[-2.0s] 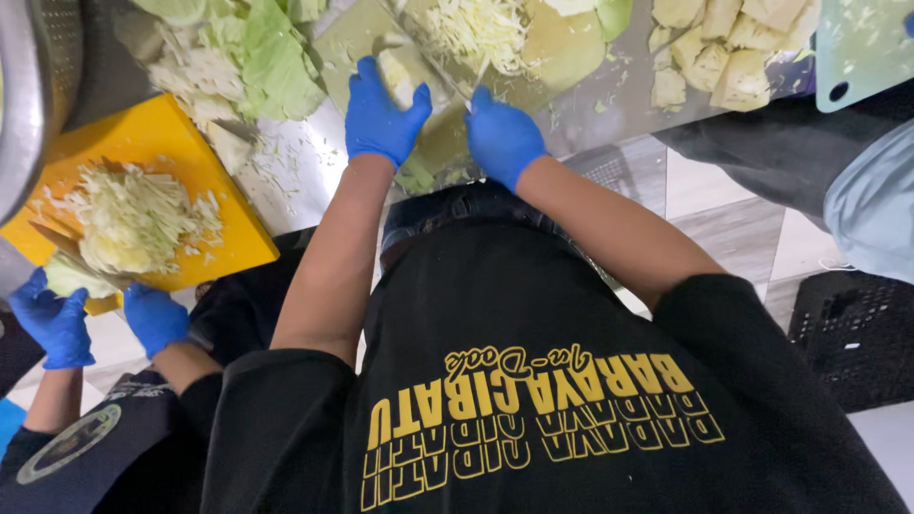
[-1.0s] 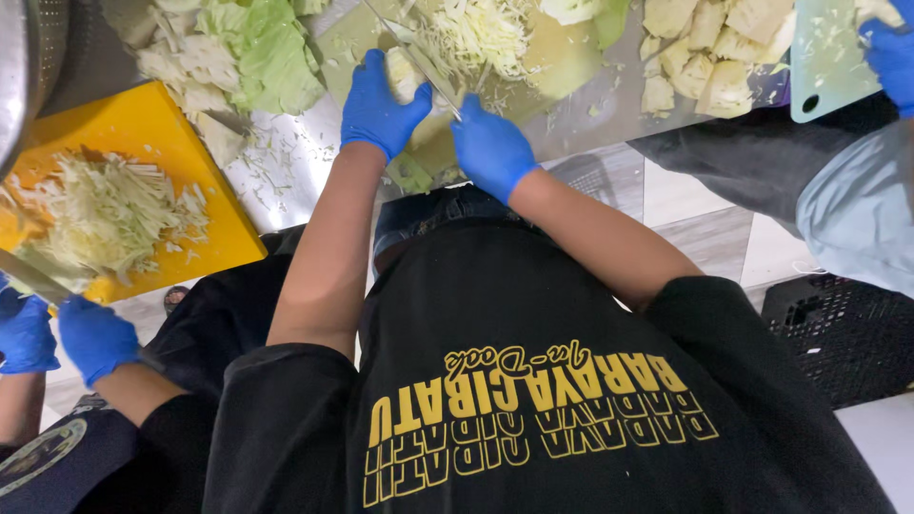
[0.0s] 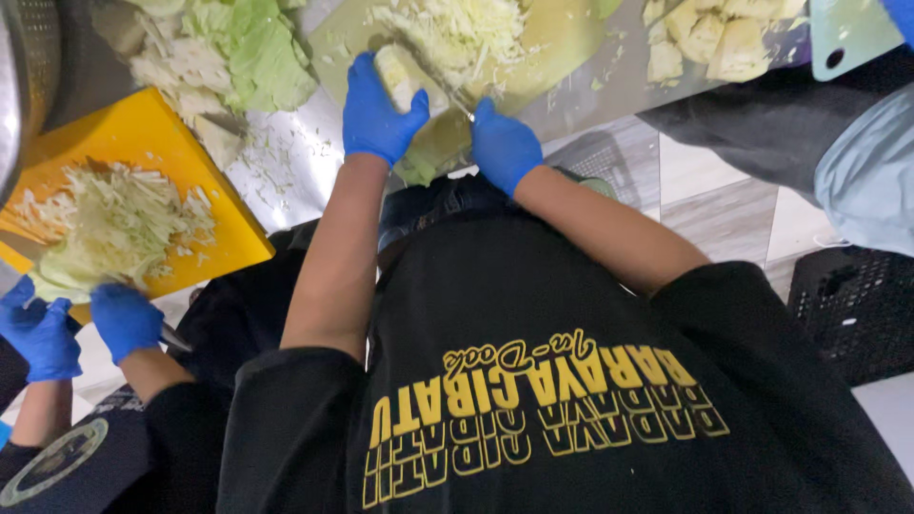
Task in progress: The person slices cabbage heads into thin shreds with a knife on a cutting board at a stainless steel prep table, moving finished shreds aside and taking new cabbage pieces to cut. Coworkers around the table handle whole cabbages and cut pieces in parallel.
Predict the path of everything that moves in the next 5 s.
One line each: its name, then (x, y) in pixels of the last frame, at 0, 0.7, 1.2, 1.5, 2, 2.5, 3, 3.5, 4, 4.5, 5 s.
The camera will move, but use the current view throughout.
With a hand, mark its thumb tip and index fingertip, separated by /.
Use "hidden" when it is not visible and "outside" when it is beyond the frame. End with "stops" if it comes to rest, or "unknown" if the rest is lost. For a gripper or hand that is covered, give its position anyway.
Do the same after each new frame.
steel kitchen knife: (440, 79) (434, 80) (427, 93) (437, 85) (467, 66) (442, 73) (421, 84) (436, 77) (440, 84) (413, 93) (408, 86)
pale cabbage wedge: (407, 80) (407, 85) (399, 88) (408, 84) (416, 92) (420, 96) (418, 99) (423, 104) (427, 104) (414, 109) (408, 118)
left hand: (423, 94)/(369, 50) (425, 103)/(368, 57) (421, 104)/(367, 56) (420, 100)/(369, 51) (417, 98)/(370, 61) (418, 81)/(381, 63) (420, 87)/(384, 69) (419, 91)/(384, 74) (447, 120)/(384, 75) (423, 117)/(377, 96) (416, 108)/(389, 101)
right hand: (469, 125)/(481, 117) (457, 125)/(473, 114) (462, 132)/(477, 120) (467, 128)/(482, 120) (495, 113)/(512, 104) (470, 119)/(485, 112) (463, 129)/(479, 112) (467, 127)/(483, 118) (482, 137)/(488, 124) (461, 146)/(475, 136) (457, 132)/(472, 150)

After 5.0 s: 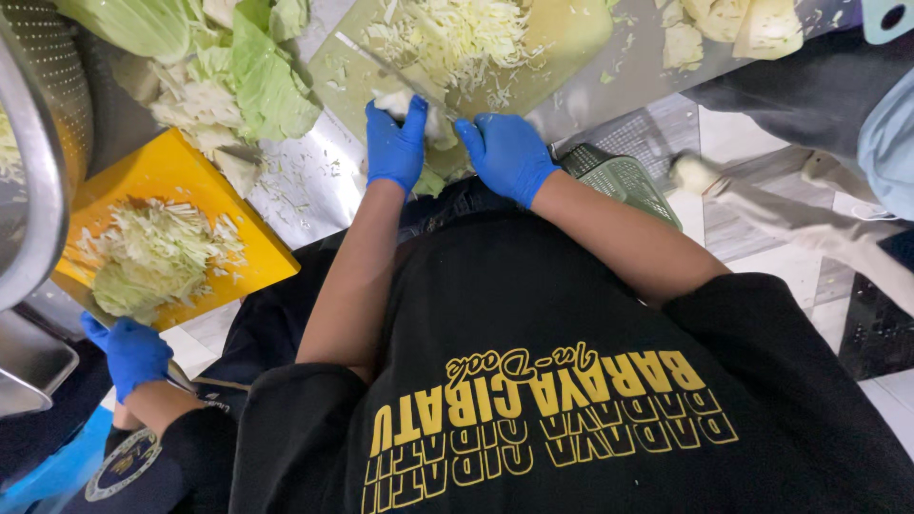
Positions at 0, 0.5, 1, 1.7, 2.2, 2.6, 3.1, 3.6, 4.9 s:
steel kitchen knife: (407, 81) (415, 85) (427, 83) (444, 91) (434, 102) (435, 95) (418, 103) (412, 101) (431, 98)
left hand: (421, 101)/(395, 96) (425, 108)/(391, 90) (423, 108)/(389, 82) (441, 121)/(417, 91) (435, 126)/(411, 105) (427, 117)/(401, 114) (413, 121)/(393, 111) (415, 117)/(400, 106) (420, 120)/(403, 107)
right hand: (459, 124)/(479, 141) (461, 121)/(483, 142) (466, 130)/(487, 152) (478, 133)/(500, 152) (470, 138)/(489, 158) (463, 121)/(486, 142) (450, 131)/(477, 156) (457, 134)/(484, 152) (454, 127)/(479, 147)

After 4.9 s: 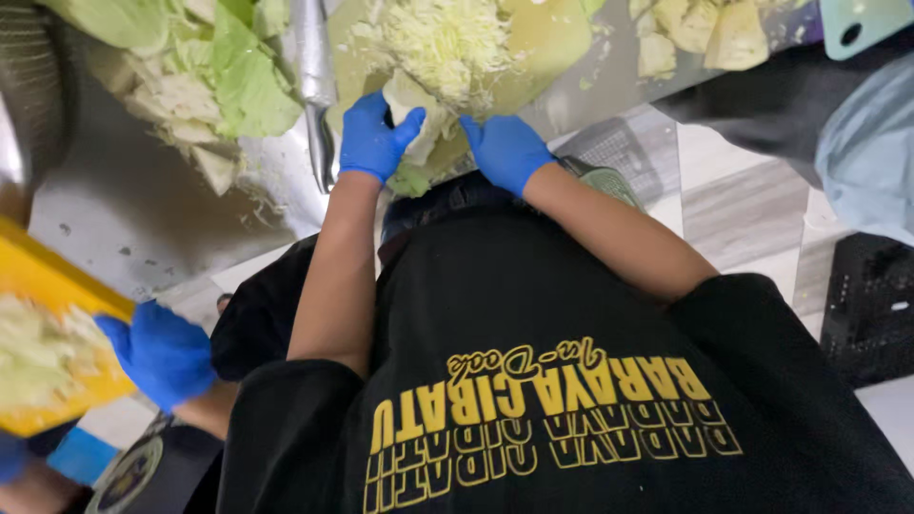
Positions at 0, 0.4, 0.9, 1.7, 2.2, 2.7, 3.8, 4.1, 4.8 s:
steel kitchen knife: (436, 93) (425, 91) (411, 91) (424, 104) (439, 97) (410, 106) (446, 117) (447, 94) (436, 101)
left hand: (425, 114)/(406, 101) (416, 110)/(400, 102) (416, 118)/(397, 103) (428, 119)/(408, 97) (432, 118)/(407, 96) (429, 130)/(405, 97) (431, 117)/(398, 90) (438, 107)/(401, 81) (432, 116)/(397, 80)
right hand: (460, 123)/(484, 147) (455, 125)/(482, 146) (453, 122)/(483, 143) (459, 137)/(477, 149) (467, 129)/(491, 152) (458, 135)/(481, 156) (488, 165)/(500, 153) (486, 133)/(495, 124) (475, 144)/(484, 130)

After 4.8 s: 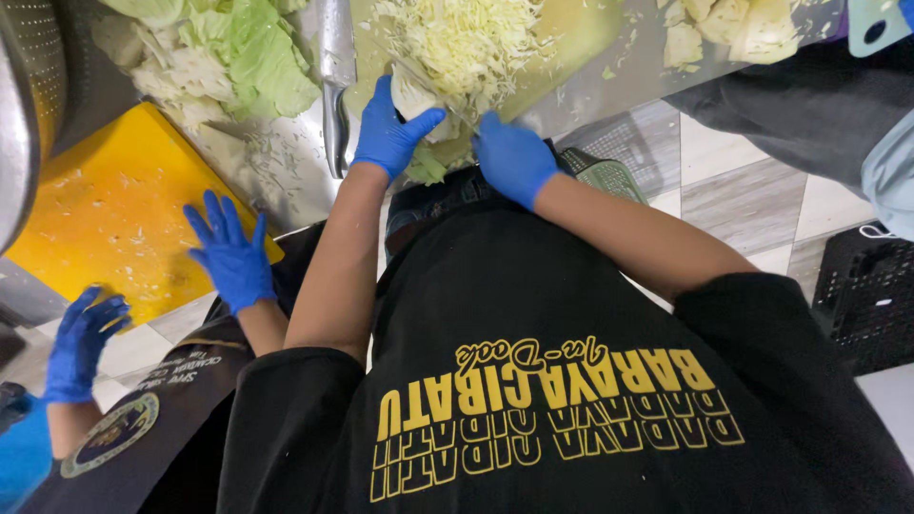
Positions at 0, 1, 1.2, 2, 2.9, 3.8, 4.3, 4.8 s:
steel kitchen knife: (443, 97) (429, 87) (421, 80) (435, 92) (427, 81) (452, 63) (428, 66) (417, 56)
pale cabbage wedge: (418, 97) (412, 97) (407, 94) (397, 85) (397, 87) (419, 79) (416, 83) (406, 80)
left hand: (440, 113)/(405, 75) (432, 110)/(398, 71) (424, 107)/(397, 72) (432, 100)/(373, 69) (431, 107)/(372, 73) (428, 97)/(379, 62) (427, 89)/(394, 64) (417, 81)/(391, 60)
right hand: (480, 141)/(489, 127) (478, 131)/(484, 115) (473, 120)/(474, 103) (477, 128)/(488, 114) (476, 124)/(484, 110) (489, 101)/(506, 83) (480, 103)/(484, 89) (466, 92)/(472, 76)

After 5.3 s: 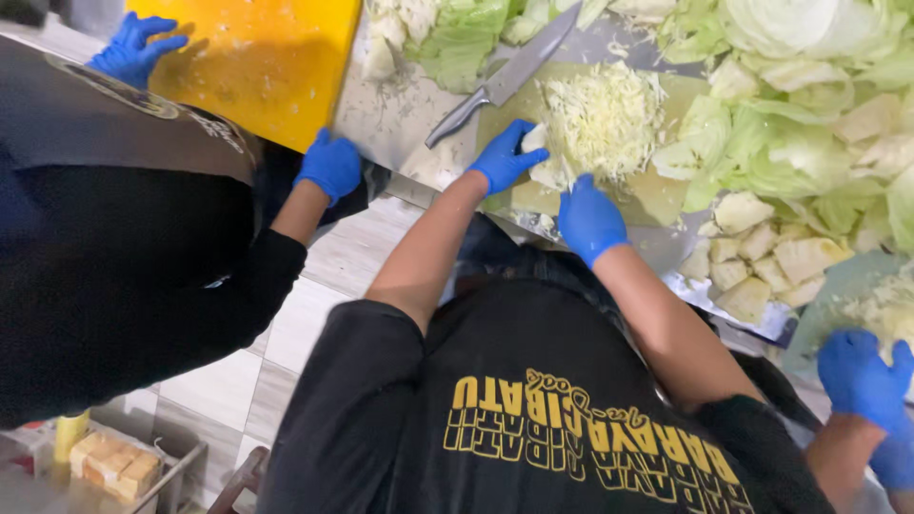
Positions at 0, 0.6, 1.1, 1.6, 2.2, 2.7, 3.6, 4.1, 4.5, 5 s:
steel kitchen knife: (561, 151) (576, 142) (567, 144) (571, 144) (569, 141) (570, 150) (530, 135) (521, 147) (524, 131) (514, 152)
pale cabbage wedge: (543, 153) (560, 148) (549, 147) (555, 154) (556, 148) (517, 106) (509, 134) (512, 140) (508, 149) (501, 153)
left hand: (564, 151)/(553, 123) (581, 146)/(569, 112) (568, 144)/(556, 105) (569, 155)/(557, 125) (572, 151)/(561, 121) (511, 102)/(504, 74) (531, 133)/(515, 109) (520, 142)/(511, 130) (513, 155)/(504, 134) (502, 153)/(494, 141)
right hand: (567, 200)/(583, 190) (593, 188)/(607, 173) (566, 169)/(576, 172) (573, 197)/(589, 199) (574, 174)/(584, 181) (584, 170)/(597, 200) (547, 165)/(556, 175) (542, 176)/(559, 189) (539, 152)/(549, 181) (533, 181)/(549, 202)

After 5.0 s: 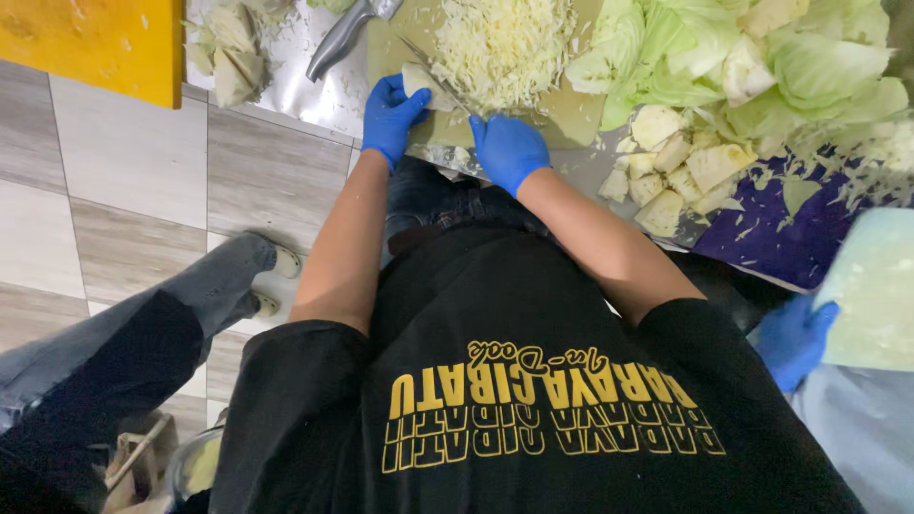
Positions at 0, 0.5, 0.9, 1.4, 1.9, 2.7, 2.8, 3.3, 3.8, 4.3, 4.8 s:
steel kitchen knife: (443, 84) (441, 90) (435, 88) (443, 95) (441, 76) (442, 84) (445, 91) (448, 98) (460, 120) (455, 96) (449, 106)
left hand: (429, 87)/(417, 72) (430, 90)/(417, 70) (425, 86)/(409, 71) (433, 81)/(418, 65) (438, 70)/(422, 56) (436, 83)/(425, 66) (436, 86)/(422, 67) (435, 91)/(423, 70) (440, 105)/(425, 82) (445, 98)/(434, 81) (434, 91)/(421, 73)
right hand: (469, 120)/(489, 140) (468, 124)/(489, 147) (465, 128)/(484, 153) (464, 119)/(483, 146) (466, 112)/(483, 135) (465, 120)/(481, 151) (460, 121)/(474, 151) (463, 134)/(474, 163) (480, 155)/(489, 179) (471, 134)/(488, 161) (467, 143)/(474, 172)

